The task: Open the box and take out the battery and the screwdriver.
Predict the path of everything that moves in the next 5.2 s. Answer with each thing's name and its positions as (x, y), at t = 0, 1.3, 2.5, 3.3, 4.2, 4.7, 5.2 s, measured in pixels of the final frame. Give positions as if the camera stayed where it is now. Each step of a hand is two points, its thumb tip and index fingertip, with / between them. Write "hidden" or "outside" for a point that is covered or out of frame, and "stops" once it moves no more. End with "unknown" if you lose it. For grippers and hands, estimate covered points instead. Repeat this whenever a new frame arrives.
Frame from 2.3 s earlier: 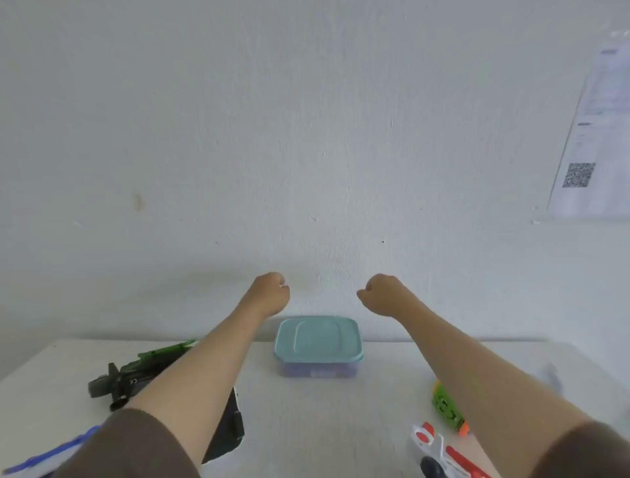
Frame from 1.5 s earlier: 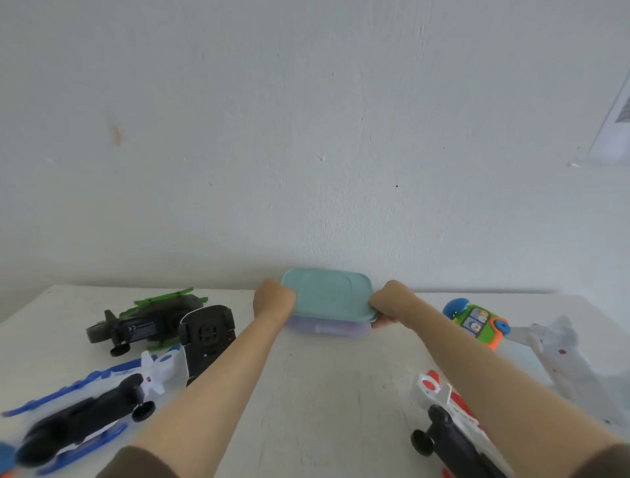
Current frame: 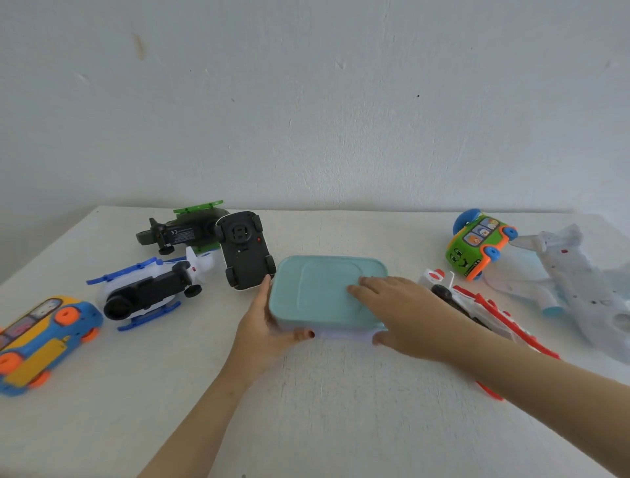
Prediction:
clear plastic box: (330, 329) (335, 312) (332, 301) stops
teal box lid: (329, 291) (312, 279) (326, 369) (330, 390) stops
red-handled screwdriver: hidden (340, 309) (340, 309) (375, 287) (376, 364) stops
blue and yellow battery: hidden hidden (334, 296) (334, 296) (335, 295) (335, 340) (343, 371)
green battery: hidden hidden hidden hidden hidden (309, 277) (315, 383)
left hand: (323, 335)/(277, 274) (306, 327)/(282, 282) (266, 372)/(269, 364) (275, 363)/(251, 377) (309, 310)/(324, 312) (300, 285)/(311, 267) (300, 366)/(325, 376)
right hand: (364, 334)/(342, 279) (368, 251)/(357, 264) (361, 280)/(349, 288) (369, 282)/(392, 288) (340, 289)/(350, 289) (331, 343)/(336, 338) (359, 280)/(350, 284)

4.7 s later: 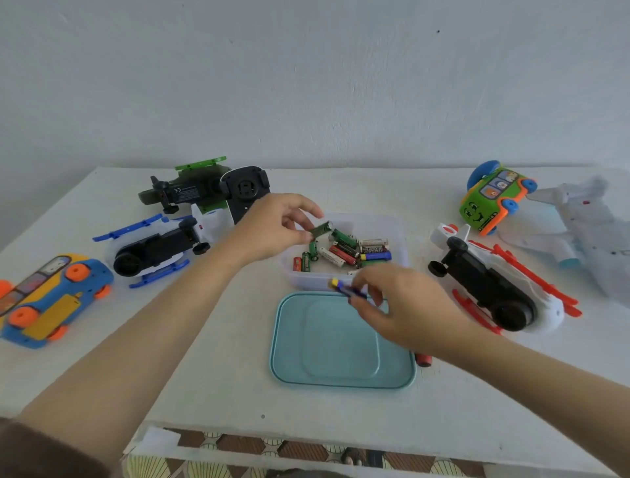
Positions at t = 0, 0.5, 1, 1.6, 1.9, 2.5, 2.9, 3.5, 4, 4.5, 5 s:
blue and yellow battery: (348, 290) (356, 321) stops
green battery: (321, 230) (329, 332) (287, 366) stops
white battery: (332, 257) (332, 257) (332, 257) (347, 339) (354, 332) stops
white Heybright battery: hidden hidden hidden (334, 251) (313, 315) (295, 353) stops
green battery: hidden hidden hidden hidden hidden hidden (346, 336) (348, 380) stops
red battery: (343, 255) (343, 255) (343, 255) (343, 255) (343, 255) (335, 264) (342, 229) (308, 345) stops
blue and yellow battery: (376, 256) (376, 256) (376, 256) (376, 256) (376, 256) (376, 256) (376, 256) (365, 272) (358, 252) (345, 335) (348, 367)
navy and red battery: hidden hidden hidden hidden hidden hidden hidden hidden hidden (326, 264) (316, 329)
black Eveready battery: hidden hidden hidden hidden hidden hidden (330, 242) (330, 242) (330, 242) (330, 242) (344, 249)
left hand: (311, 238)/(322, 219) (314, 316)/(339, 325) (318, 255)/(341, 252) (338, 260)/(337, 249) (316, 315)/(324, 312) (331, 264)/(342, 260) (339, 245)/(345, 227) (323, 263)/(334, 260) (321, 263)/(326, 269) (324, 268)/(328, 262) (341, 265)/(333, 274)
right hand: (346, 293)/(349, 289) (373, 232)/(363, 237) (353, 254)/(356, 259) (344, 327)/(350, 329) (366, 241)/(370, 250) (357, 251)/(368, 249) (334, 337)/(345, 328) (366, 256)/(370, 259) (351, 249)/(361, 247) (334, 330)/(345, 326) (339, 251)/(353, 247)

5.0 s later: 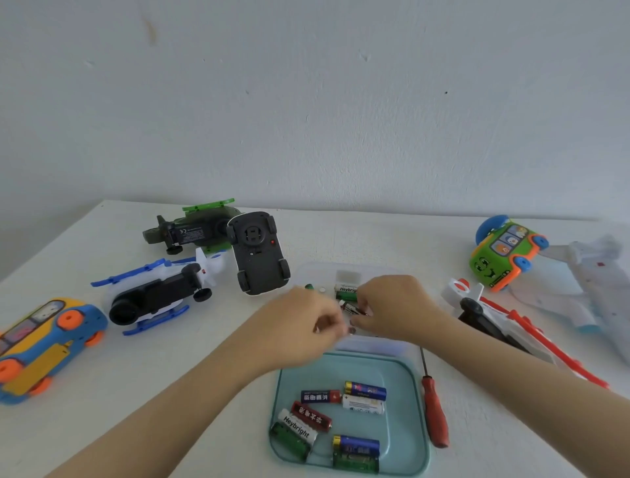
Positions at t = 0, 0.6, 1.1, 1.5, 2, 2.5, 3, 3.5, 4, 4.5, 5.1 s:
black Eveready battery: (353, 309) (362, 402) (350, 425) stops
green battery: hidden hidden (336, 346) (311, 398) stops
orange battery: hidden hidden hidden (318, 322) (364, 312) (329, 362) stops
white battery: (385, 334) (385, 334) (385, 334) (383, 351) (380, 373) (377, 397) (380, 417) stops
green battery: (321, 300) (321, 300) (321, 300) (321, 300) (324, 298) (327, 296) (330, 294) (324, 373) stops
black Eveready battery: (381, 300) (381, 300) (381, 300) (381, 300) (381, 300) (381, 300) (377, 298) (358, 325) (369, 388) stops
green battery: (345, 296) (345, 296) (345, 296) (345, 296) (345, 296) (345, 296) (345, 296) (345, 296) (352, 302) (334, 381) (310, 381)
white battery: hidden hidden hidden hidden hidden hidden hidden hidden hidden (374, 295) (365, 397)
left hand: (350, 327)/(342, 338) (313, 296)/(319, 294) (336, 349)/(334, 336) (318, 302)/(307, 308) (368, 323)/(367, 317) (336, 293)/(338, 298) (318, 286)/(326, 285) (339, 326)/(342, 334) (346, 295)/(343, 300) (335, 384)/(341, 371) (354, 328)/(358, 332)
right hand: (347, 305)/(361, 300) (355, 410)/(368, 390) (375, 298)/(384, 299) (385, 312)/(386, 312) (367, 300)/(379, 300) (360, 406)/(370, 392) (380, 287)/(388, 294) (350, 325)/(365, 328) (355, 284)/(361, 302) (390, 280)/(395, 294) (351, 366)/(364, 373)

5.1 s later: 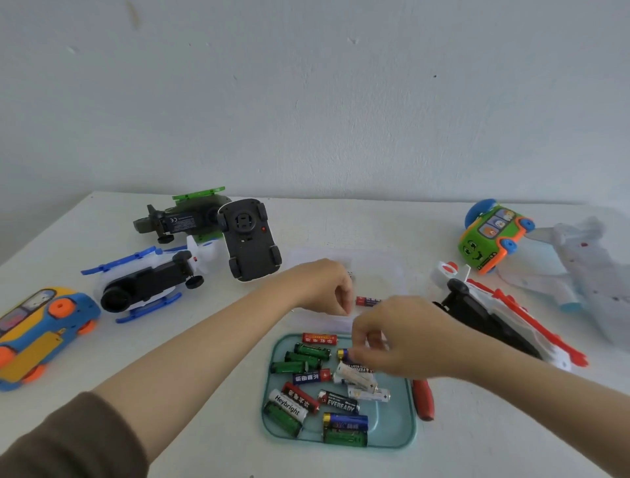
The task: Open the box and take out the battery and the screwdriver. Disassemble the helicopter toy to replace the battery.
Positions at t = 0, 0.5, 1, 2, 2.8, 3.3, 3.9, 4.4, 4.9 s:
red-handled screwdriver: (421, 392) (421, 392) (421, 392) (421, 392) (431, 396) (474, 433) outside outside outside
white helicopter toy with red skids: (497, 322) (497, 322) (497, 322) (497, 322) (497, 322) (497, 322) (492, 332) (492, 331) (522, 349)
white battery: hidden (350, 290) (312, 358) stops
navy and red battery: (368, 302) (364, 294) (345, 338) (339, 352) stops
white Heybright battery: (341, 274) (341, 274) (341, 274) (348, 312) (331, 383) stops
left hand: (345, 311)/(349, 314) (346, 297)/(349, 289) (338, 322)/(335, 324) (342, 322)/(351, 309) (319, 346)/(326, 348) (326, 400)/(336, 395) (437, 405)/(452, 394) (504, 357)/(470, 334) (506, 385)/(520, 317)
right hand: (340, 345)/(354, 351) (363, 280)/(384, 286) (338, 337)/(345, 327) (382, 305)/(393, 304) (409, 356)/(420, 346) (449, 357)/(453, 380) (520, 327)/(577, 342) (541, 334)/(589, 334) (582, 339)/(624, 319)

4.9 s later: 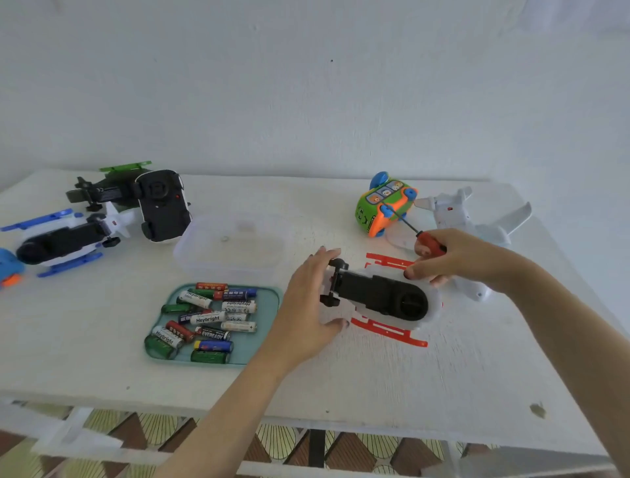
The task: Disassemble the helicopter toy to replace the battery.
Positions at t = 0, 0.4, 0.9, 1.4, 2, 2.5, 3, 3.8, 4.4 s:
red-handled screwdriver: (428, 241) (425, 241) (452, 208) (430, 215) (428, 205) (417, 211) (414, 217) (406, 218) (407, 216)
white helicopter toy with red skids: (382, 294) (378, 297) (372, 275) (380, 260) stops
left hand: (349, 316)/(346, 255) (355, 318)/(338, 280) (353, 305)/(338, 280) (367, 286)/(348, 253) (365, 280)/(349, 253) (363, 282)/(347, 250) (364, 280)/(343, 238) stops
right hand: (401, 274)/(429, 255) (395, 271)/(423, 257) (445, 187)/(434, 213) (414, 202)/(426, 202) (416, 196)/(424, 174) (402, 211)/(406, 184) (398, 217)/(404, 192) (403, 197)/(391, 173) (394, 185)/(393, 166)

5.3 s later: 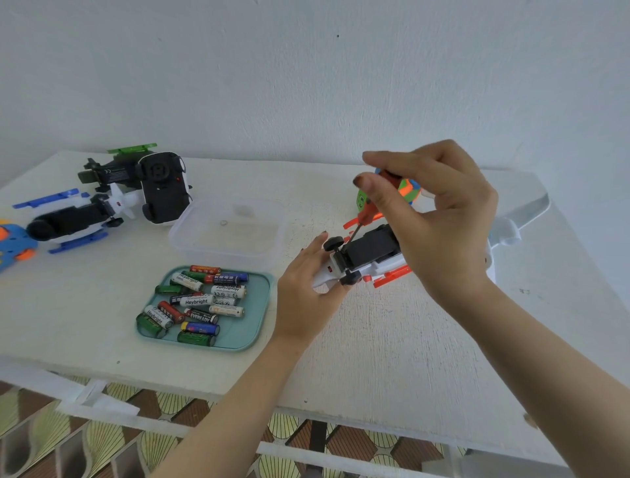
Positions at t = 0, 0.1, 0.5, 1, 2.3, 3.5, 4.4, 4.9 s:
left hand: (354, 271)/(333, 228) (354, 270)/(333, 228) (355, 271)/(330, 223) (356, 272)/(332, 226) (353, 274)/(338, 240) (349, 271)/(334, 243) stops
right hand: (368, 168)/(375, 147) (374, 167)/(380, 144) (372, 170)/(379, 140) (385, 170)/(383, 149) (382, 179)/(374, 148) (380, 177)/(383, 147) (378, 172)/(372, 157) (374, 170)/(380, 155)

